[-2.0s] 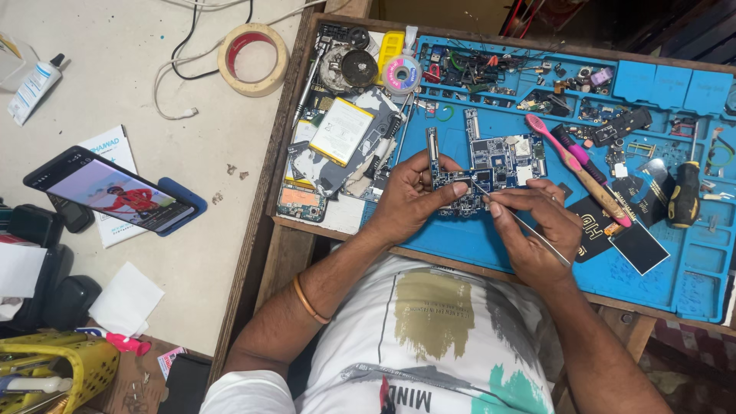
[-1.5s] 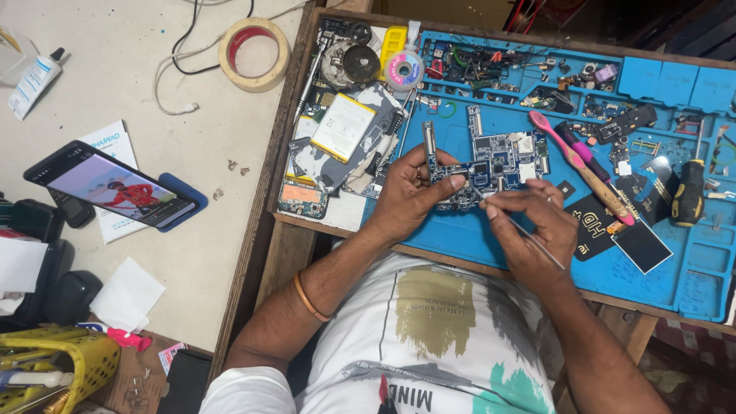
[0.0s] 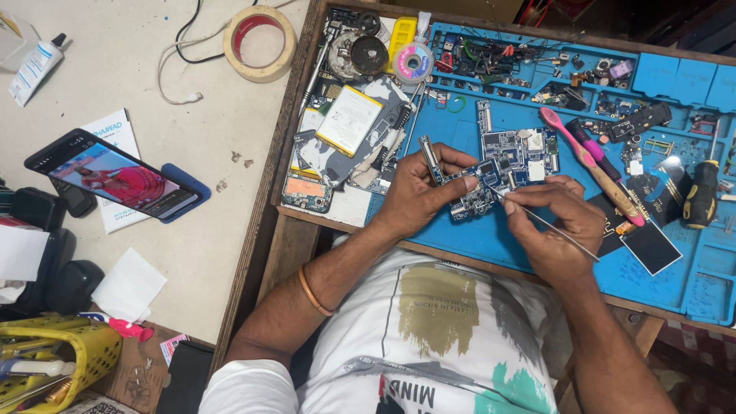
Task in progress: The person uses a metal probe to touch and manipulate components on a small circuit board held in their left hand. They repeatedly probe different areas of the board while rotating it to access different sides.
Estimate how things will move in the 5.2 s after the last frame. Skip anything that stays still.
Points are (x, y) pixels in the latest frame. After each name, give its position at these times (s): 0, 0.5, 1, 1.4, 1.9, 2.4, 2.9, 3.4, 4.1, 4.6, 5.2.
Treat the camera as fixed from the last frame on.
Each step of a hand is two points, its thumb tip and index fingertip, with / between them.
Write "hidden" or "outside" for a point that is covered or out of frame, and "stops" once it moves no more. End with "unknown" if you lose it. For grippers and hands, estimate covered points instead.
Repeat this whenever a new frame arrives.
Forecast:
small blue circuit board: (474, 187) (480, 177) (480, 174) (481, 173) (484, 176) (479, 174) (484, 176) (478, 178) (479, 174) (478, 180) (481, 196)
thin metal probe: (547, 225) (559, 224) (511, 240) (505, 241) (503, 242) (509, 242) (546, 225) (526, 231) (532, 226) (535, 225) (546, 226)
left hand: (472, 183)/(472, 166) (467, 173)/(470, 150) (456, 155)/(478, 145) (458, 159)/(479, 149) (460, 161)/(480, 153) (454, 156)/(474, 143) (456, 157)/(477, 152) (472, 183)/(475, 147) (468, 179)/(475, 154) (472, 183)/(478, 159) (478, 199)/(485, 173)
right hand: (506, 203)/(510, 197) (518, 196)/(524, 194) (488, 214)/(486, 206) (485, 219)/(482, 206) (485, 218)/(480, 205) (489, 217)/(486, 207) (512, 196)/(513, 188) (499, 213)/(502, 195) (506, 207)/(514, 212) (509, 205)/(519, 212) (516, 212)/(524, 216)

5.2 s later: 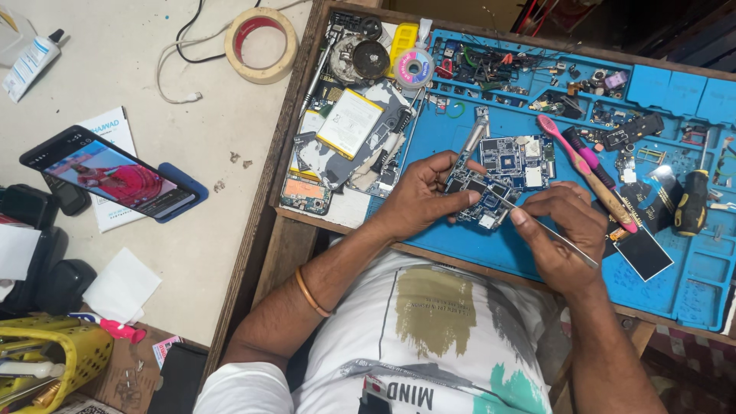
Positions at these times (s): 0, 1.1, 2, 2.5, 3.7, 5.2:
thin metal probe: (544, 228) (542, 232) (527, 229) (523, 234) (538, 230) (500, 244)
left hand: (476, 200)/(483, 174) (474, 202)/(491, 180) (470, 187)/(455, 180) (465, 177)/(443, 172) (470, 174)/(459, 167) (462, 163)/(476, 147)
right hand: (514, 213)/(522, 217) (508, 215)/(517, 220) (503, 214)/(509, 218) (500, 213)/(507, 219) (505, 208)/(513, 214) (479, 218)/(489, 225)

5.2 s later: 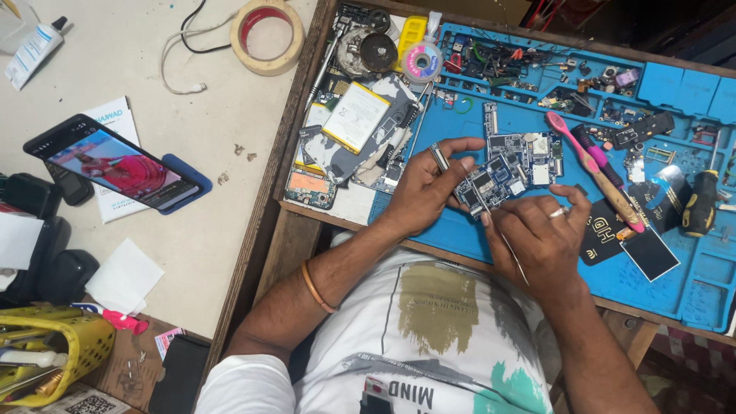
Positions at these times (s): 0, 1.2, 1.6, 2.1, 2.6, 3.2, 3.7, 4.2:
small blue circuit board: (486, 185) (493, 157) (497, 158) (504, 162) (476, 163) (477, 162) (472, 161) (485, 164)
thin metal probe: (507, 243) (532, 226) (535, 223) (548, 220) (575, 225) (569, 222) (567, 220) (538, 216)
left hand: (470, 160)/(484, 144) (470, 162)/(471, 147) (474, 167)/(476, 150) (478, 165)/(481, 151) (468, 167)/(466, 129) (468, 159)/(466, 124) (466, 157)/(464, 120) (470, 162)/(476, 123)
right hand: (486, 216)/(496, 223) (509, 199)/(515, 208) (513, 196)/(518, 205) (527, 193)/(528, 199) (574, 195)/(549, 189) (558, 190)/(546, 183) (553, 188)/(546, 172) (512, 192)/(518, 182)

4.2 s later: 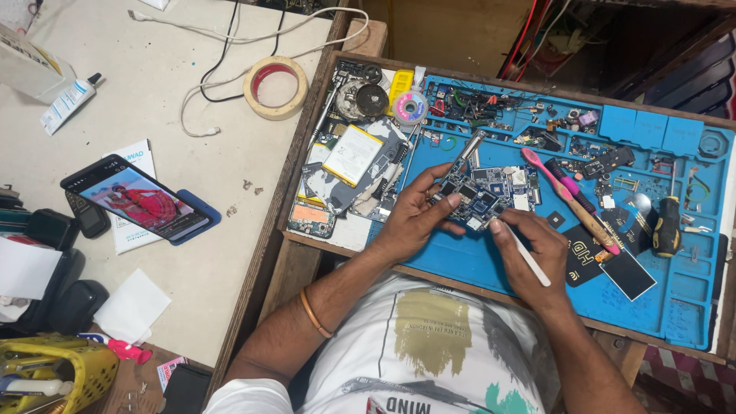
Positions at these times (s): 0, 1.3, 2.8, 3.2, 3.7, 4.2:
thin metal probe: (520, 246) (523, 249) (537, 265) (521, 265) (534, 256) (527, 253)
left hand: (456, 198)/(459, 166) (458, 211)/(447, 158) (456, 214)/(447, 163) (456, 207)/(453, 171) (460, 211)/(461, 183) (457, 206)/(454, 182)
right hand: (495, 225)/(500, 216) (494, 223)/(499, 216) (523, 233)/(513, 220) (499, 236)/(503, 225) (506, 234)/(518, 236) (507, 237)/(510, 225)

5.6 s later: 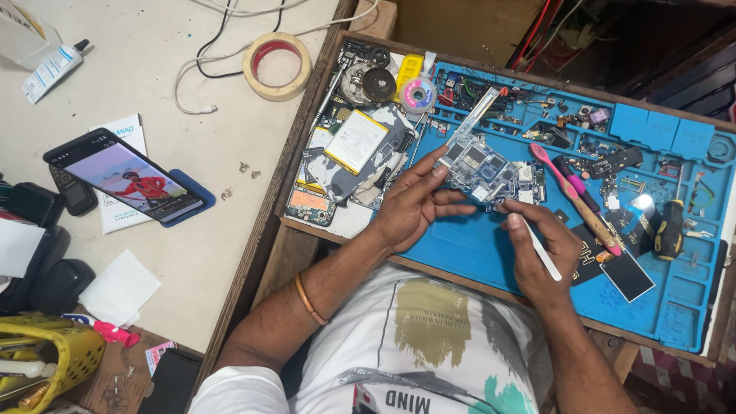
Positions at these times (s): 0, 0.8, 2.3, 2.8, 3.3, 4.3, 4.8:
small blue circuit board: (481, 170) (492, 181) (477, 192) (475, 200) (476, 193) (468, 188) (469, 183)
thin metal probe: (532, 238) (545, 241) (552, 238) (517, 246) stops
left hand: (436, 171)/(453, 146) (466, 202)/(482, 182) (466, 199)/(473, 176) (467, 201)/(475, 186) (469, 195)/(477, 185) (465, 187)/(472, 178) (465, 184)/(465, 178)
right hand: (513, 216)/(509, 202) (518, 213)/(513, 211) (539, 211)/(532, 201) (495, 227)/(499, 216) (495, 222)/(497, 212) (492, 220)/(492, 211) (489, 221)/(487, 211)

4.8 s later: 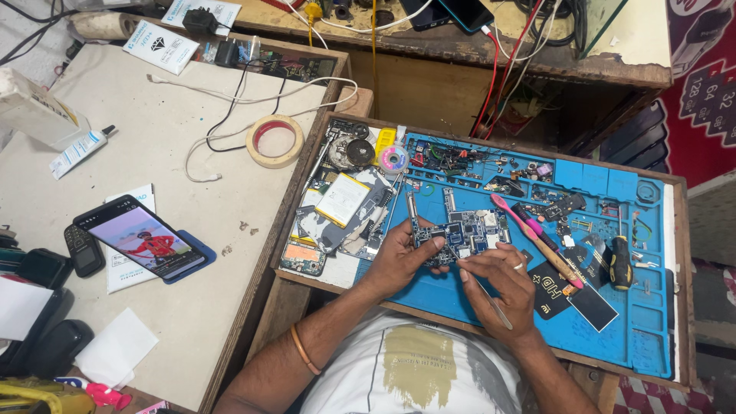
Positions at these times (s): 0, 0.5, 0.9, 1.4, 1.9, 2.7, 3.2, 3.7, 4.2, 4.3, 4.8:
small blue circuit board: (443, 240) (442, 241) (452, 231) (467, 235) (468, 237) (467, 229) (463, 229) (460, 228) (467, 237) (467, 239) (444, 255)
thin metal probe: (488, 294) (498, 290) (529, 272) (521, 272) (520, 272) (515, 266) (512, 269) (511, 273) (515, 274) (515, 274) (497, 284)
left hand: (439, 241)/(440, 236) (441, 239)/(442, 234) (446, 256)/(447, 229) (451, 263)/(458, 240) (450, 262)/(457, 241) (441, 243)/(448, 238) (430, 230)/(441, 239) (430, 233)/(440, 241) (437, 243)/(448, 246) (440, 244)/(449, 246) (440, 247)/(443, 240)
right hand: (462, 273)/(459, 264) (474, 268)/(473, 258) (516, 249)/(504, 232) (501, 249)/(488, 249) (497, 248)/(484, 256) (493, 249)/(482, 250) (490, 252)/(481, 245) (486, 256)/(483, 250) (491, 256)/(483, 256) (490, 256)/(483, 261) (470, 272)/(474, 271)

